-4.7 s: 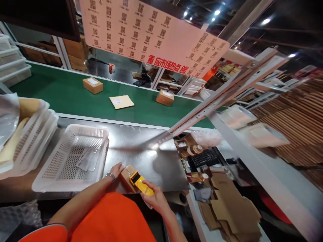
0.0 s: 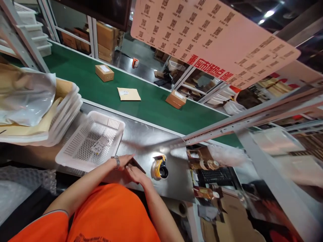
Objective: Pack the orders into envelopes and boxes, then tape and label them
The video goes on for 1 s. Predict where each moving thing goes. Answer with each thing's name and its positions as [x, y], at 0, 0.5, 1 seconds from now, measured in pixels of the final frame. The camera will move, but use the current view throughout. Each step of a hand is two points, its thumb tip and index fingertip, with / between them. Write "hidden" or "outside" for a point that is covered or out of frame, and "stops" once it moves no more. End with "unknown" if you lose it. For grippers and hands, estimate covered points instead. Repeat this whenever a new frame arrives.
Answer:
left hand: [123, 170]/[134, 156] [130, 169]/[131, 160] [131, 175]/[131, 164]

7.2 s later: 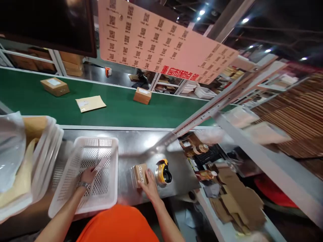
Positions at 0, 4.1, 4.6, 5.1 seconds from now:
white shipping label: [100, 166] [145, 175] stops
left hand: [96, 171]/[96, 172] [145, 194]/[139, 197] [142, 190]/[136, 194] [140, 191]/[135, 195]
right hand: [140, 180]/[144, 169] [149, 178]/[149, 181] unknown

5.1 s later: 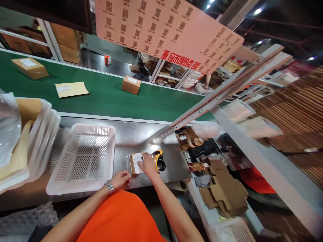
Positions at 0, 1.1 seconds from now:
left hand: [134, 176]/[129, 179] [140, 186]/[139, 188]
right hand: [139, 162]/[142, 156] [139, 172]/[138, 157]

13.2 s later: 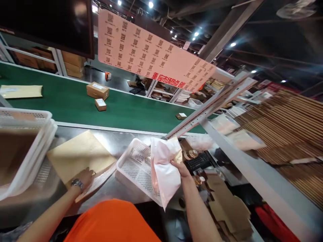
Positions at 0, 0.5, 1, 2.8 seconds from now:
large yellow padded envelope: [81, 160] [77, 164] [73, 168] [81, 163]

